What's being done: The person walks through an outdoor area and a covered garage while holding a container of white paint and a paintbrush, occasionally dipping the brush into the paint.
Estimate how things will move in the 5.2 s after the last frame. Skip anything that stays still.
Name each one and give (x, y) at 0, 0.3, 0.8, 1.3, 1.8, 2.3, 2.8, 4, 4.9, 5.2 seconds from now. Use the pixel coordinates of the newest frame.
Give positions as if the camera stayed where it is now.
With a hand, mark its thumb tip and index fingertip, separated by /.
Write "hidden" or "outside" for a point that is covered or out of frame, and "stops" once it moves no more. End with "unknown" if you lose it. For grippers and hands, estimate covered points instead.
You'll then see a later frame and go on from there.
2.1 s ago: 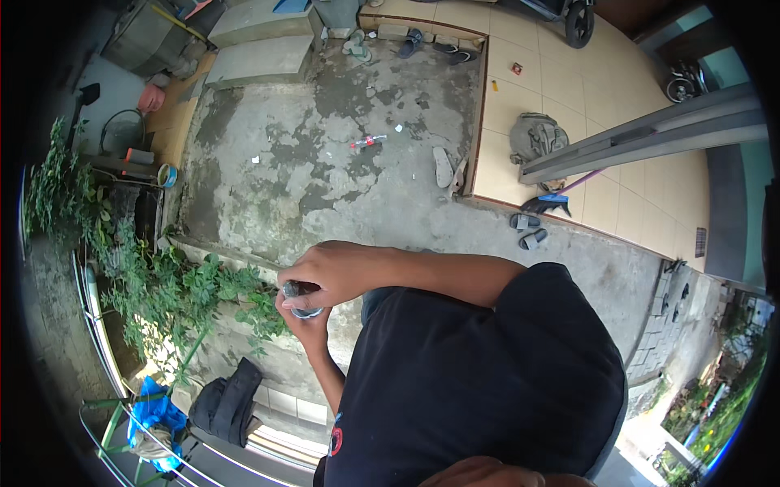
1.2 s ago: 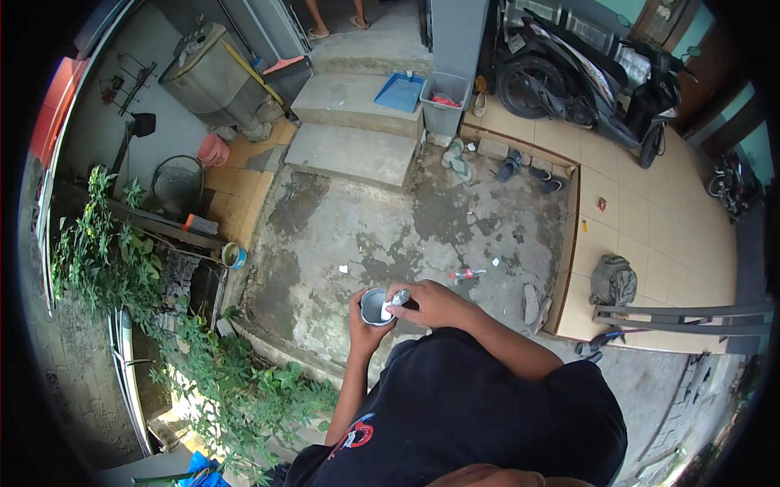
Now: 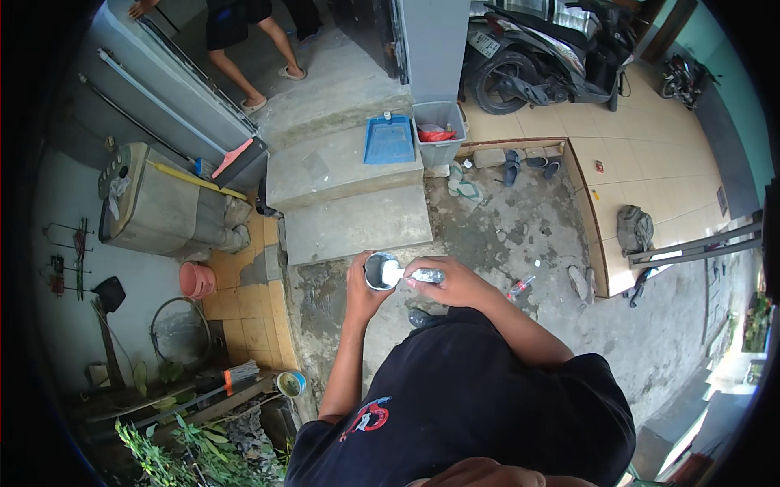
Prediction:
small round paint container: (381, 272) (423, 251) (458, 220) (371, 196) (256, 135) (241, 19) outside outside outside outside
paintbrush with white paint: (412, 275) (461, 251) (488, 206) (392, 177) (263, 136) (241, 17) outside outside outside outside
left hand: (394, 286)/(371, 255) (431, 264)/(415, 230) (477, 235)/(449, 205) (395, 198)/(354, 186) (278, 136)/(247, 128) (253, 19)/(238, 12) outside outside outside outside
right hand: (413, 288)/(410, 280) (461, 260)/(461, 254) (485, 214)/(482, 204) (407, 198)/(383, 168) (330, 56)/(328, 45) outside outside outside outside outside

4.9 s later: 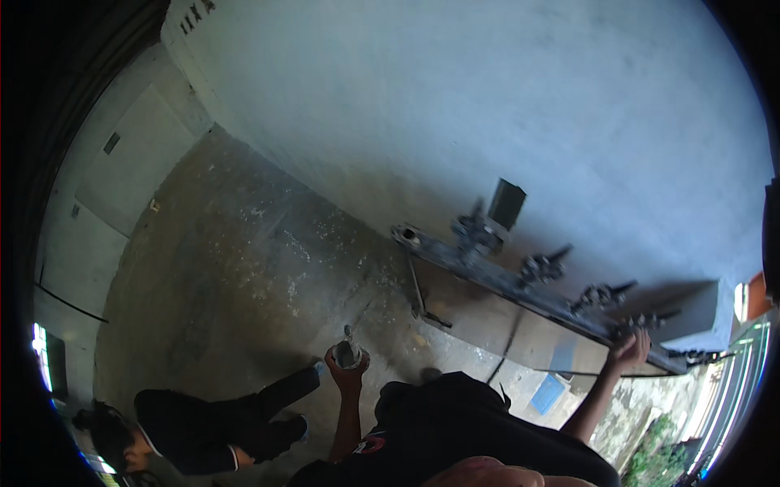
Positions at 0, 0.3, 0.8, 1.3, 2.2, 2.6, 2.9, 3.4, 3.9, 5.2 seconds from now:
small round paint container: (346, 356) (328, 296) (271, 232) (241, 208) (189, 190) (172, 192) (155, 202) (137, 208) (128, 211) (99, 252)
paintbrush with white paint: (350, 342) (336, 284) (283, 224) (250, 199) (185, 173) (170, 175) (149, 182) (134, 191) (124, 195) (94, 240)
left hand: (367, 358)/(337, 347) (345, 299)/(319, 286) (284, 236)/(264, 224) (252, 207)/(236, 204) (194, 191)/(185, 188) (177, 192)/(169, 191) (160, 200)/(151, 202) (141, 208)/(134, 207) (131, 211)/(125, 212) (101, 250)/(96, 254)
right hand: (633, 332)/(632, 330) (656, 350)/(659, 353) (458, 285)/(462, 288) (357, 196)/(363, 200) (183, 171)/(187, 173) (170, 173)/(171, 174) (149, 180)/(150, 181) (134, 189)/(135, 190) (124, 193)/(125, 194) (93, 239)/(95, 239)

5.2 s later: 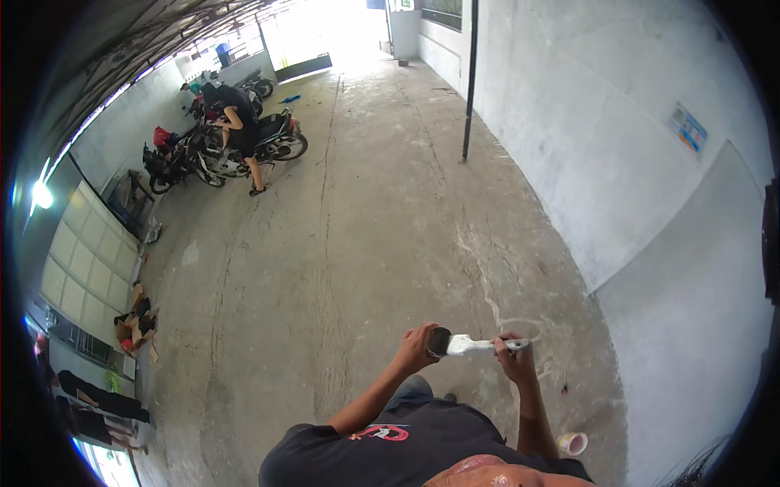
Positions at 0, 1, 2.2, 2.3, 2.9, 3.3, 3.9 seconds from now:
small round paint container: (439, 342) (413, 159) (395, 83) (394, 81) (380, 65) (388, 55) (380, 47)
paintbrush with white paint: (485, 345) (441, 134) (412, 68) (410, 65) (390, 52) (395, 45) (383, 36)
left hand: (440, 357)/(438, 326) (416, 172)/(410, 153) (398, 87)/(393, 79) (397, 85)/(392, 77) (384, 68)/(377, 63) (388, 58)/(386, 51) (382, 49)/(377, 45)
right hand: (497, 340)/(495, 346) (447, 133)/(447, 138) (415, 66)/(415, 68) (414, 64)/(413, 66) (392, 51)/(393, 52) (396, 44)/(398, 45) (383, 35)/(384, 36)

